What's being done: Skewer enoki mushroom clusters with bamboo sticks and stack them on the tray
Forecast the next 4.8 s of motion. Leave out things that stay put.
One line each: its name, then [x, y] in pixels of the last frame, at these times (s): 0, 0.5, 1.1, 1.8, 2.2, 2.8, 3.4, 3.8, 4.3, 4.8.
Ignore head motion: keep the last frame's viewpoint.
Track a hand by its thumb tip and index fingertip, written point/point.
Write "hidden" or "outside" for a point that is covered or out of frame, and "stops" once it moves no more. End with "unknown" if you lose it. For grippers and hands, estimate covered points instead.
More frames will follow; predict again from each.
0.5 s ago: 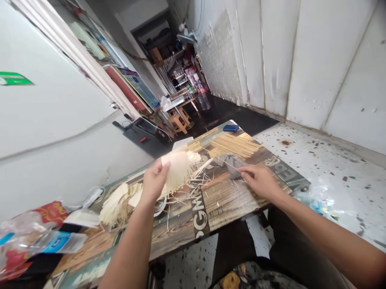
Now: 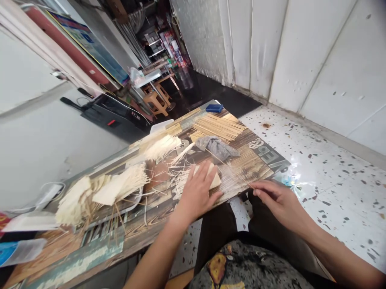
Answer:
bamboo skewer: [240, 183] [231, 190] [226, 189] [226, 192] [225, 192] [225, 192] [222, 192] [219, 190] [219, 189] [216, 187]
left hand: [221, 190]/[217, 167] [211, 183]/[201, 164] [208, 180]/[210, 177] [207, 176]/[201, 163] [207, 176]/[201, 164] [206, 176]/[200, 164] [206, 176]/[200, 164] [206, 176]/[199, 163] [217, 190]/[207, 172] [215, 191]/[207, 173]
right hand: [255, 190]/[248, 187] [250, 205]/[240, 199] [243, 208]/[229, 194] [245, 212]/[231, 199] [243, 211]/[229, 199] [242, 211]/[228, 199] [238, 211]/[226, 197] [233, 208]/[222, 194] [236, 209]/[223, 194] [228, 205]/[219, 195]

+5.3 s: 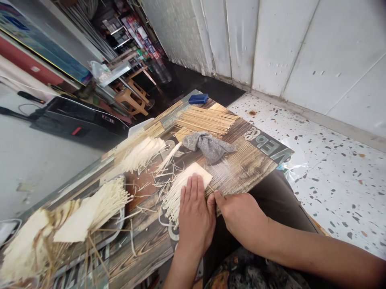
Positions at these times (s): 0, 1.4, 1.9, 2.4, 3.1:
flat enoki mushroom cluster: [188, 185] [190, 182] [190, 183] [191, 182] [192, 178]
left hand: [211, 196]/[203, 176] [204, 188]/[195, 171] [205, 189]/[195, 171] [206, 189]/[191, 170] [203, 185]/[192, 167]
right hand: [225, 205]/[216, 196] [237, 224]/[218, 200] [230, 214]/[215, 196] stops

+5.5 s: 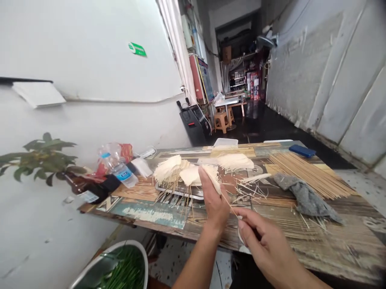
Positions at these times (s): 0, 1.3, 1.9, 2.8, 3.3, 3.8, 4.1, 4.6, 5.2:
flat enoki mushroom cluster: [210, 176] [199, 172] [209, 149] [207, 158] [201, 171] [200, 171] [199, 171] hidden hidden
small stack of skewered enoki: [191, 175] [191, 175] [191, 175] [191, 175] [191, 175] [202, 178] [201, 177] [207, 143] [200, 175]
left hand: [218, 181]/[198, 167] [192, 201]/[187, 192] [185, 200]/[187, 196] [186, 196]/[191, 194] [187, 194]/[192, 190] [211, 201]/[213, 199] [211, 207]/[210, 193] [206, 208]/[203, 194] [206, 210]/[205, 196]
right hand: [239, 222]/[227, 214] [200, 182]/[202, 187] [220, 152]/[223, 155] [209, 165]/[212, 172] [187, 186]/[192, 187] [196, 192]/[201, 191] [202, 193]/[207, 195] [217, 147]/[219, 153] [216, 187]/[217, 184]

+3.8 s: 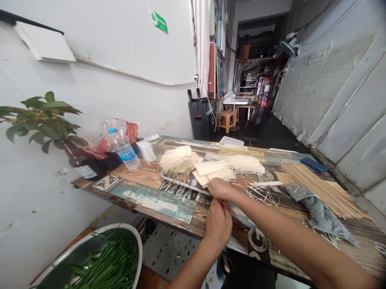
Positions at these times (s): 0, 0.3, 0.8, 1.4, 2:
small stack of skewered enoki: [214, 175] [215, 174] [226, 140] [211, 171] [211, 169]
left hand: [225, 201]/[224, 198] [225, 207]/[223, 192] [216, 207]/[214, 191] stops
right hand: [206, 188]/[210, 188] [212, 190]/[217, 193] [238, 146]/[237, 152] [225, 187]/[226, 183] [224, 184]/[228, 181]

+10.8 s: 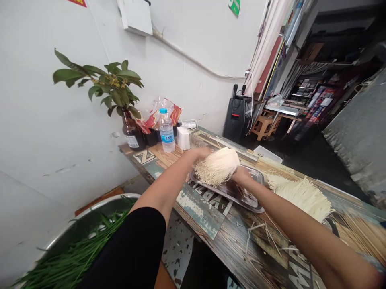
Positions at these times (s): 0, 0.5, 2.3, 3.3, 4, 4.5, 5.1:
large stack of skewered enoki: [217, 166] [218, 164] [216, 166] [232, 141] [213, 164] [216, 167] [263, 179]
right hand: [228, 174]/[231, 175] [227, 168]/[230, 171] [228, 159]/[236, 160] [241, 145]/[245, 146] [227, 175]/[223, 172] [226, 170]/[226, 169] [279, 164]/[282, 165]

